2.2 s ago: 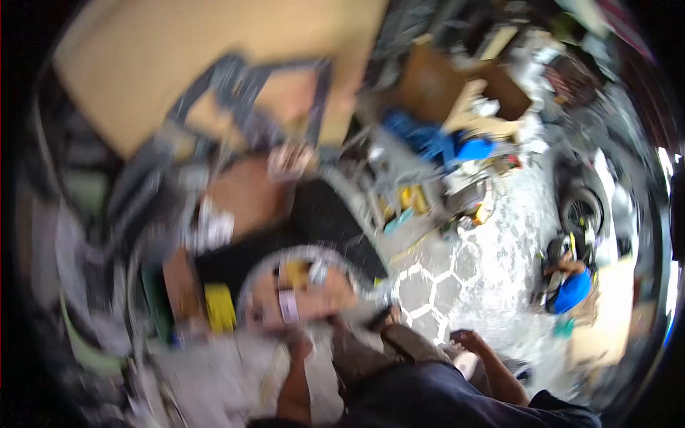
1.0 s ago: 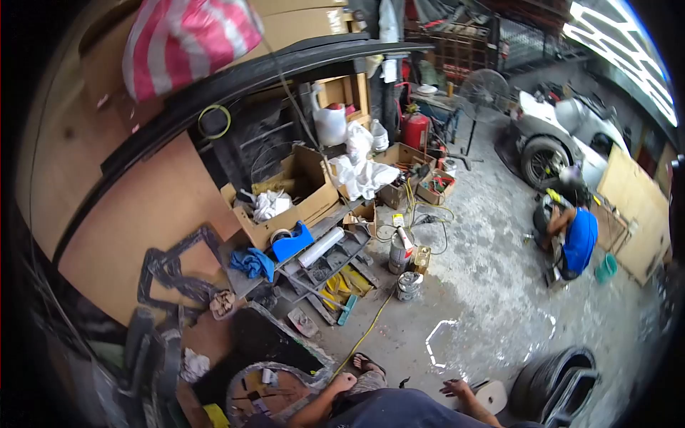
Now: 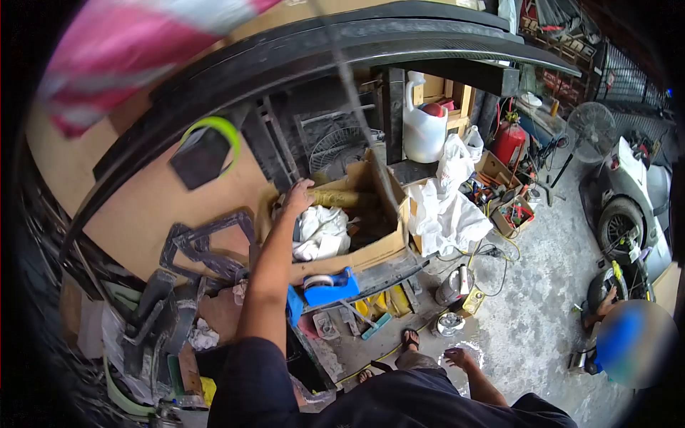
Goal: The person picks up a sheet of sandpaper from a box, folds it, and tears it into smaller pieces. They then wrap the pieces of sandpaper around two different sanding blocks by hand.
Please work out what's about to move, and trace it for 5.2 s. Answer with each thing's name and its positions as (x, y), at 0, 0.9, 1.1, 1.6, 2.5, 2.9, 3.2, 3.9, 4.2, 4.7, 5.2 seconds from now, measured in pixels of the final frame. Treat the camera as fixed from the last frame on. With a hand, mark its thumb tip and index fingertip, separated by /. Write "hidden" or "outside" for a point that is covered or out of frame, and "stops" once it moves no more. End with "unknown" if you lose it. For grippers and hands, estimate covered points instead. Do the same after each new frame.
black sandpaper sheet with yellow printed back: (338, 199) (327, 289) (322, 316) (326, 310) (348, 351) (339, 332) (366, 331) (316, 380) outside outside outside
left hand: (313, 194)/(312, 180) (352, 339)/(334, 335) (341, 351)/(311, 338) (336, 319)/(336, 329) (322, 361)/(330, 361) (335, 350)/(341, 355) (349, 360)/(354, 359) outside outside unknown
right hand: (443, 351)/(442, 351) (340, 302)/(331, 274) (333, 322)/(319, 299) (351, 312)/(340, 284) (383, 312)/(377, 315) (399, 303)/(386, 291) (411, 335)/(390, 317) (310, 413)/(304, 401) outside outside unknown

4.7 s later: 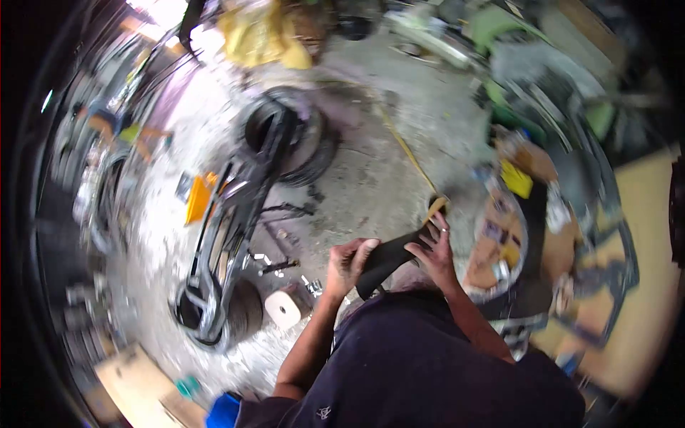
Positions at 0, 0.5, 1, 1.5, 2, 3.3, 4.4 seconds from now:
black sandpaper sheet with yellow printed back: (394, 255) (347, 172) (275, 204) (283, 218) hidden (246, 190) (307, 225)
left hand: (372, 240)/(376, 242) (315, 176)/(307, 166) (257, 146)/(272, 152) (301, 237)/(305, 243) (305, 231)/(303, 237) (221, 210)/(227, 220) (317, 246)/(315, 255)
right hand: (409, 244)/(435, 212) (318, 154)/(318, 139) (282, 163)/(286, 171) (306, 155)/(311, 158) (327, 161)/(334, 162) (232, 160)/(239, 168) (265, 210)/(261, 207)

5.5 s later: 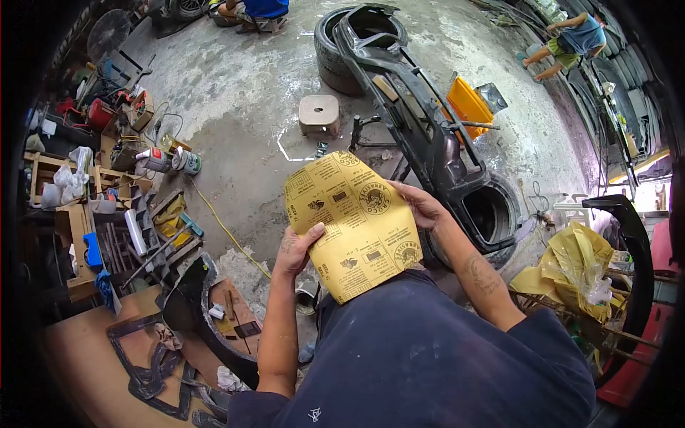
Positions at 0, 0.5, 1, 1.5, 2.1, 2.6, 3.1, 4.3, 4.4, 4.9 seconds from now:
black sandpaper sheet with yellow printed back: (353, 225) (344, 201) (378, 206) (366, 196) (343, 184) (359, 203) (360, 229) (366, 245) (366, 250) (373, 219)
left hand: (321, 222)/(323, 211) (315, 216)/(317, 203) (340, 250)/(350, 217) (324, 207)/(334, 186) (274, 228)/(305, 204) (316, 213)/(311, 192) (312, 221)/(312, 210) (316, 249)/(323, 247) (318, 244)/(326, 242) (347, 237)/(346, 233)
right hand: (408, 170)/(381, 178) (424, 172)/(389, 177) (418, 174)/(396, 169) (411, 189)/(391, 170) (387, 195)/(385, 179) (426, 175)/(390, 188) (406, 190)/(410, 185) (409, 193)/(390, 180) (422, 204)/(395, 186) (405, 203)/(395, 199)

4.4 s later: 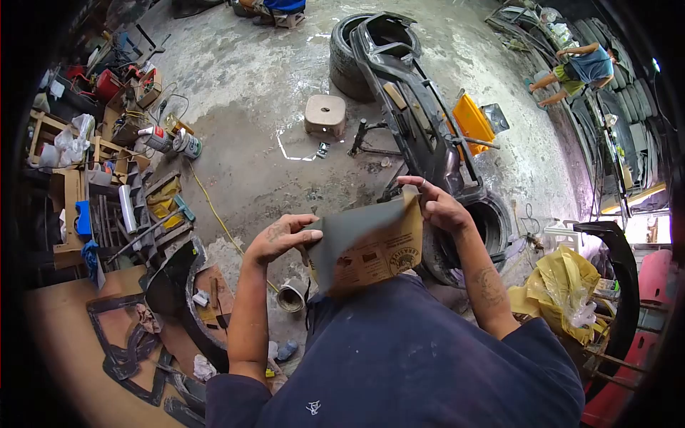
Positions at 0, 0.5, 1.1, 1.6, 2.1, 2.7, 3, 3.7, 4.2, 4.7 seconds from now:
black sandpaper sheet with yellow printed back: (364, 246) (370, 218) (365, 263) (327, 345) (339, 367) (304, 388) (307, 380) (331, 399) (335, 413) (336, 413)
left hand: (321, 232)/(327, 232) (346, 231)/(345, 228) (370, 292)/(366, 287) (341, 365)/(339, 360) (330, 393)/(326, 385) (337, 406)/(313, 409) (356, 409)/(318, 414) (334, 404)/(323, 400) (333, 427)/(323, 427) outside
right hand: (426, 203)/(401, 184) (405, 205)/(396, 200) (360, 227)/(360, 228) (318, 300)/(323, 309) (311, 338)/(306, 341) (288, 371)/(289, 371) (298, 379)/(292, 372) (308, 398)/(301, 389) (315, 403)/(306, 399) (326, 402)/(313, 397)

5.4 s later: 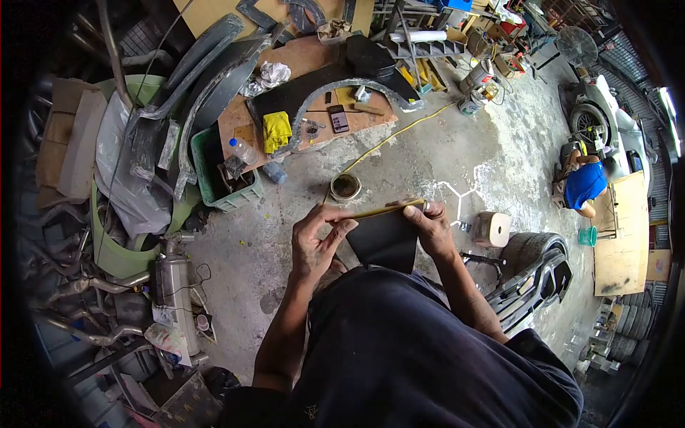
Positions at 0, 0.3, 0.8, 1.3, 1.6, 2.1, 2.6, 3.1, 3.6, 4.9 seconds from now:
black sandpaper sheet with yellow printed back: (383, 235) (385, 222) (379, 217) (377, 222) (380, 224) (382, 222) (380, 221) (382, 221) (386, 216) (384, 209)
left hand: (356, 226)/(348, 211) (377, 224)/(367, 205) (372, 215)/(365, 209) (351, 193)/(340, 197) (351, 194)/(344, 190) (366, 209)/(355, 209) (349, 189)/(338, 201) (350, 192)/(341, 196) (371, 210)/(345, 223) (365, 224)/(345, 236)
right hand: (403, 207)/(396, 203) (418, 187)/(408, 187) (414, 171)/(404, 165) (407, 177)/(398, 175) (408, 181)/(398, 182) (408, 175)/(402, 174) (404, 173)/(399, 173) (404, 174)/(399, 173) (414, 164)/(408, 161) (396, 189)/(404, 200)

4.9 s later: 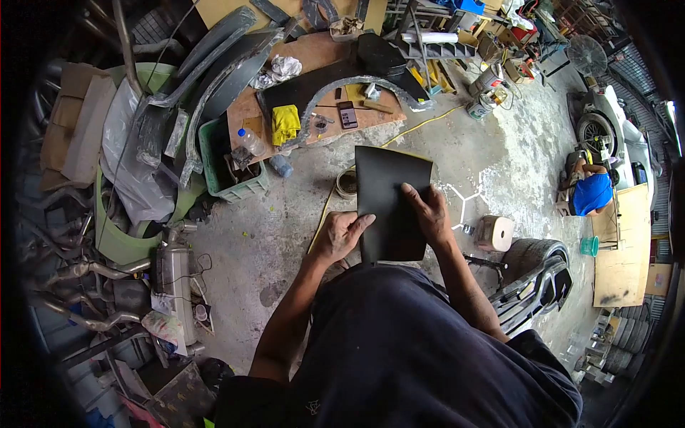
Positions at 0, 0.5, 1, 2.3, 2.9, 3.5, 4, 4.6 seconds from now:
black sandpaper sheet with yellow printed back: (392, 203) (405, 200) (409, 194) (496, 269) (529, 320) (512, 306) (490, 313) (487, 359)
left hand: (373, 216)/(351, 228) (381, 221)/(357, 235) (380, 224)/(364, 245) (476, 279)/(462, 277) (555, 281)/(546, 276) (519, 323)/(515, 322) (493, 333)/(491, 328) (495, 377)/(497, 371)
right hand: (405, 183)/(412, 195) (420, 184)/(422, 191) (423, 179)/(423, 191) (529, 233)/(524, 227) (549, 321)/(547, 316) (518, 328)/(512, 326) (486, 331)/(482, 328) (487, 375)/(479, 375)

